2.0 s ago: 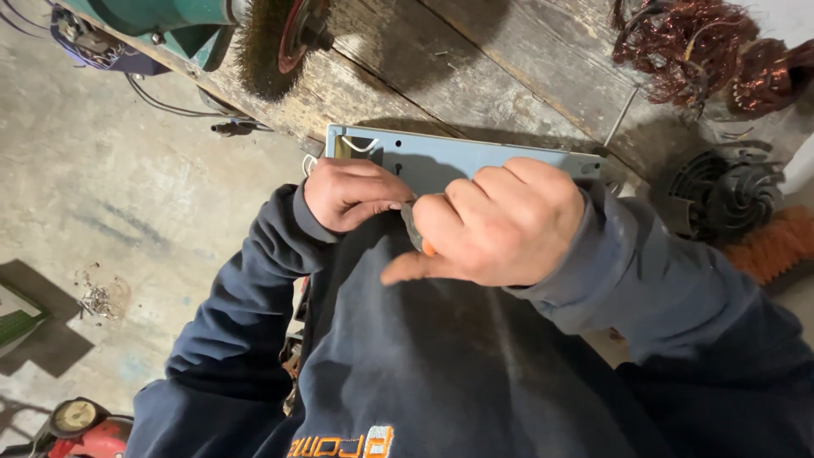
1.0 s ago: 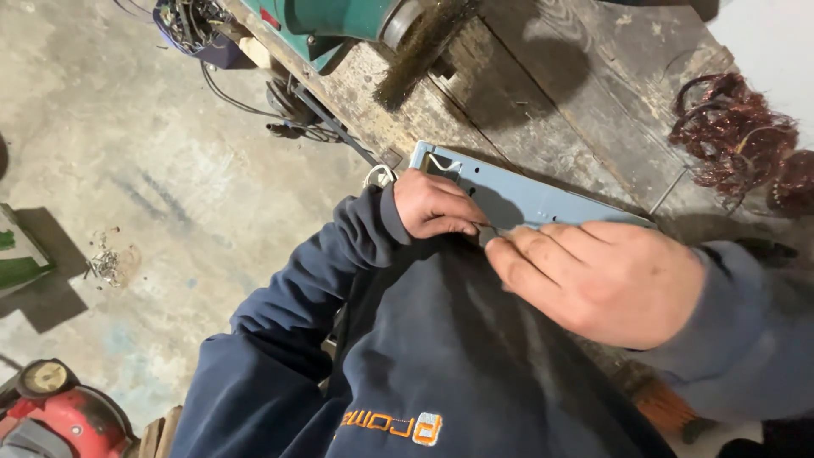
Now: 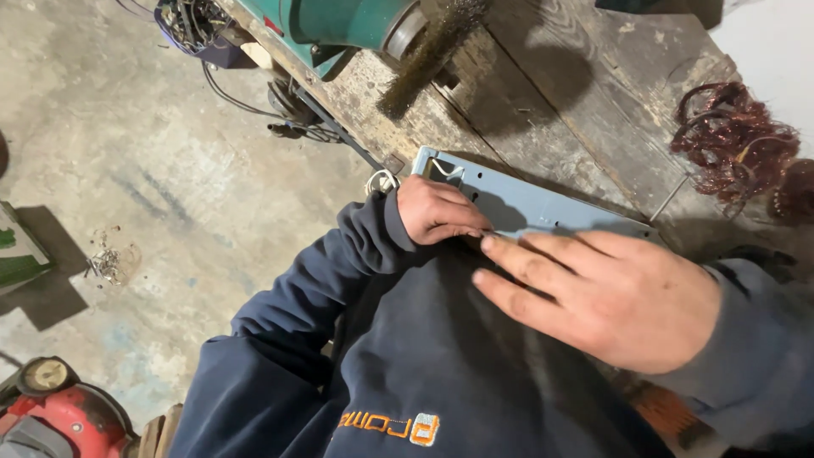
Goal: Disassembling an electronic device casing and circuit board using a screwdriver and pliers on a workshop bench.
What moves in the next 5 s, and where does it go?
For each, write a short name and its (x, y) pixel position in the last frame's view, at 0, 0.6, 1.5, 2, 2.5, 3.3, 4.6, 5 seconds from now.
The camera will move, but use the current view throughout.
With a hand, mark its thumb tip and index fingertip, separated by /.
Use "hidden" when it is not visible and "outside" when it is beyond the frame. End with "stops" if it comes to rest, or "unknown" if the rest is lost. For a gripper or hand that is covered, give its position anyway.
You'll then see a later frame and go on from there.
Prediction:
orange and grey screwdriver: (491, 240) (515, 263) (525, 230) (514, 233) (520, 233) hidden (507, 243) (502, 251)
long light blue device casing: (528, 209) (531, 207) (544, 206) stops
right hand: (524, 315)/(493, 252) (532, 298)/(497, 253) (548, 271)/(523, 236) (515, 276)/(544, 240) (521, 278)/(526, 236) (522, 287)/(516, 226) (523, 274)/(495, 252) (504, 294)/(489, 239)

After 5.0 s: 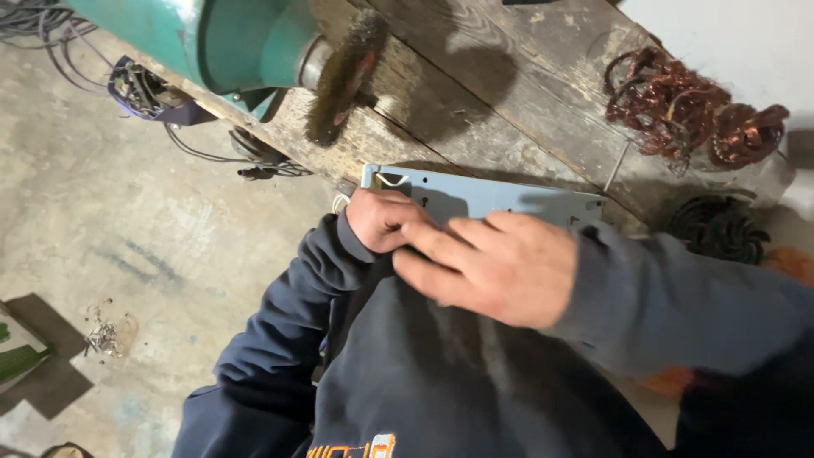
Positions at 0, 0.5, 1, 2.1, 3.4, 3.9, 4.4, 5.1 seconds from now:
orange and grey screwdriver: (441, 252) (444, 259) (443, 255) (472, 229) (452, 221) (460, 225) (451, 225) (454, 222)
long light blue device casing: (483, 202) (481, 209) (476, 209) (463, 198) (453, 186) stops
left hand: (420, 232)/(425, 228) (433, 243)/(435, 234) (433, 241)/(434, 231) (448, 232)/(443, 222) (445, 226)/(441, 214) (447, 222)/(442, 216) (448, 222)/(445, 214) (448, 216)/(441, 210)
right hand: (443, 293)/(417, 244) (442, 285)/(463, 242) (455, 285)/(462, 242) (524, 244)/(486, 225) (453, 232)/(481, 208) (472, 239)/(465, 207) (485, 246)/(454, 221) (469, 239)/(449, 206)

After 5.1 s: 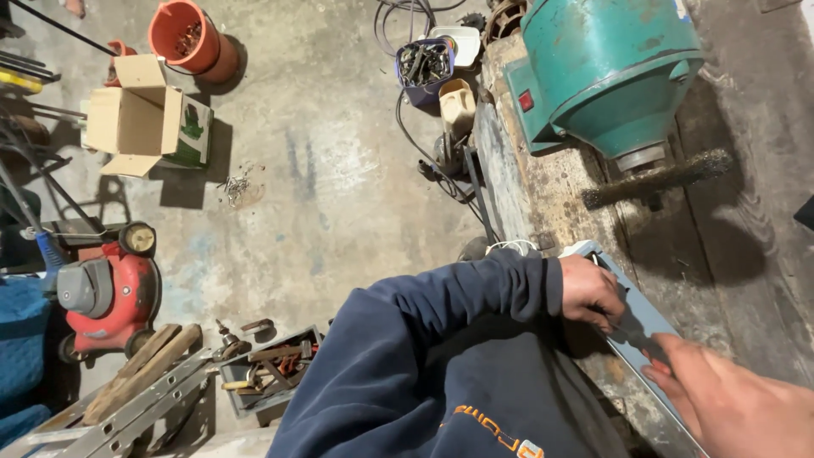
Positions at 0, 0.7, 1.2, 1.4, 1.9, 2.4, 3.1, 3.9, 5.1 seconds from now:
orange and grey screwdriver: (650, 350) (633, 337) (620, 326) (623, 330) (630, 339) (635, 346) (632, 348) hidden hidden
long light blue device casing: (642, 318) (635, 309) (619, 298) (623, 311) (601, 289) (628, 311) (625, 315) (634, 315) (646, 301)
left hand: (606, 332)/(603, 322) (599, 328)/(599, 320) (589, 320)/(593, 313) (584, 325)/(586, 316) (580, 322)/(581, 314) (590, 335)/(597, 323) (593, 335)/(597, 328) (598, 333)/(598, 326) (608, 316)/(624, 316)
right hand: (651, 373)/(659, 335) (636, 361)/(650, 329) (627, 359)/(639, 307) (622, 362)/(626, 324) (616, 360)/(638, 310) (624, 339)/(667, 363) (621, 349)/(676, 380) (654, 376)/(669, 337) (678, 363)/(730, 368)

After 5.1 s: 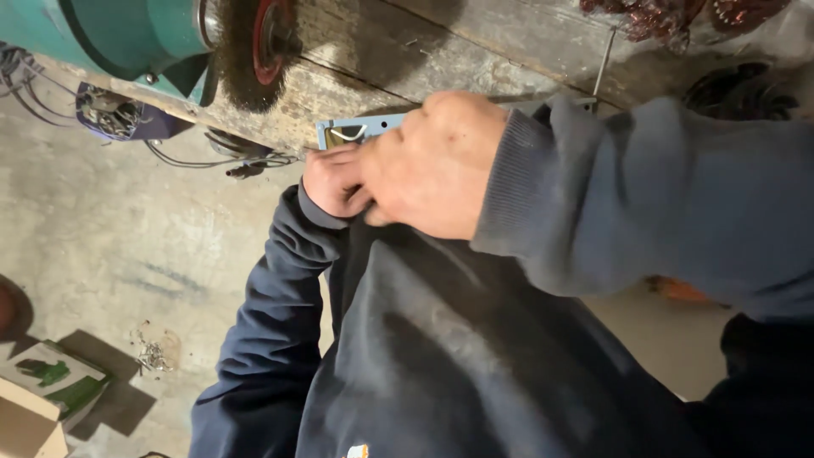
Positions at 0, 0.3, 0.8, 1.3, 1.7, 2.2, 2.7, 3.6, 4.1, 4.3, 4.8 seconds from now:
orange and grey screwdriver: hidden hidden hidden hidden (626, 232) (718, 317) (656, 302) (560, 277) (548, 270) (571, 267) (559, 244)
long light blue device casing: (394, 127) (416, 128) (421, 127) (459, 130) (460, 147) (482, 149) stops
left hand: (378, 183)/(383, 170) (378, 181)/(381, 170) (374, 187)/(377, 174) (376, 183)/(380, 175) (390, 181)/(394, 168) (565, 224)/(578, 209) (617, 228)/(620, 225) (400, 68)/(394, 30) (399, 59)/(397, 51) (448, 83)/(443, 74) (505, 222)/(518, 195)
right hand: (382, 208)/(409, 164) (408, 181)/(427, 167) (406, 202)/(407, 177) (393, 211)/(435, 190) (616, 260)/(638, 210) (689, 301)/(698, 301) (640, 291)/(646, 279) (543, 278)/(552, 249) (533, 272)/(542, 245) (549, 270)/(560, 251) (530, 229)/(538, 212)

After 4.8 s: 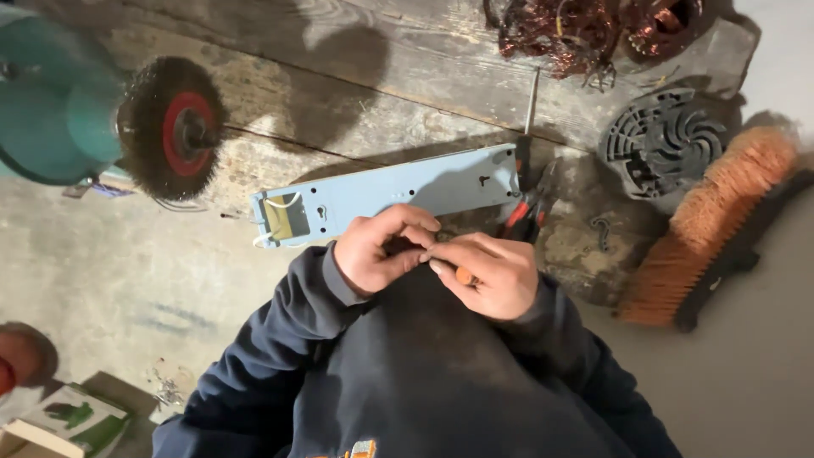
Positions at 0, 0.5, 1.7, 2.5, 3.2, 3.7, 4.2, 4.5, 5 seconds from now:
orange and grey screwdriver: (463, 274) (439, 216) (515, 258) (493, 215) (434, 214) (436, 211) (445, 219) (464, 226) (449, 222)
long light blue device casing: (392, 191) (395, 197) (389, 193) (387, 188) (368, 188) (387, 198) stops
left hand: (424, 254)/(430, 228) (398, 236)/(398, 179) (396, 234)/(402, 174) (398, 229)/(401, 171) (410, 215)/(412, 198) (434, 216)/(434, 201) (433, 223)/(435, 208) stops
right hand: (437, 261)/(437, 246) (418, 210)/(421, 198) (489, 258)/(500, 253) (509, 227)/(475, 233) (414, 231)/(401, 200) (476, 237)/(436, 211) (470, 254)/(449, 216) (475, 250)/(463, 209) (476, 240)/(451, 222)

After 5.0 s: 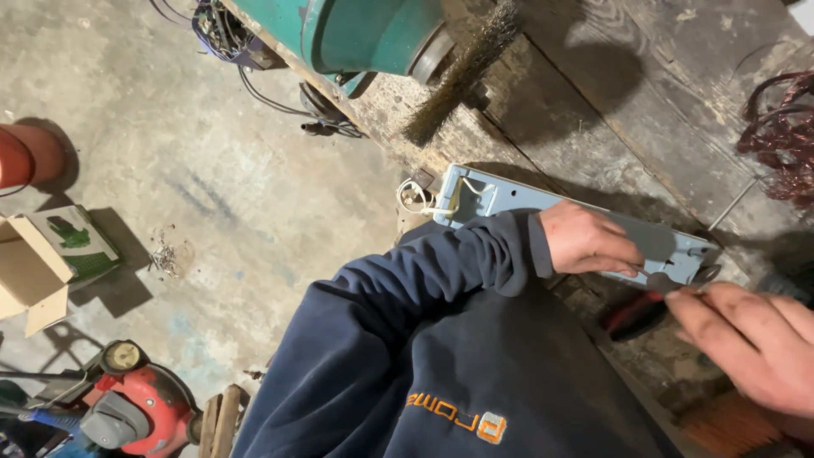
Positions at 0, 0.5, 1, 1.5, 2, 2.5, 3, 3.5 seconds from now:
orange and grey screwdriver: (668, 289) (692, 302) (689, 308) (679, 302) (677, 304) (681, 292) (670, 290) hidden
right hand: (687, 318)/(679, 293) (693, 331)/(713, 289) (692, 340)/(714, 306) (688, 344)/(737, 320) (701, 347)/(758, 335) (682, 335)/(733, 286) (687, 349)/(700, 300) (691, 329)/(723, 298)

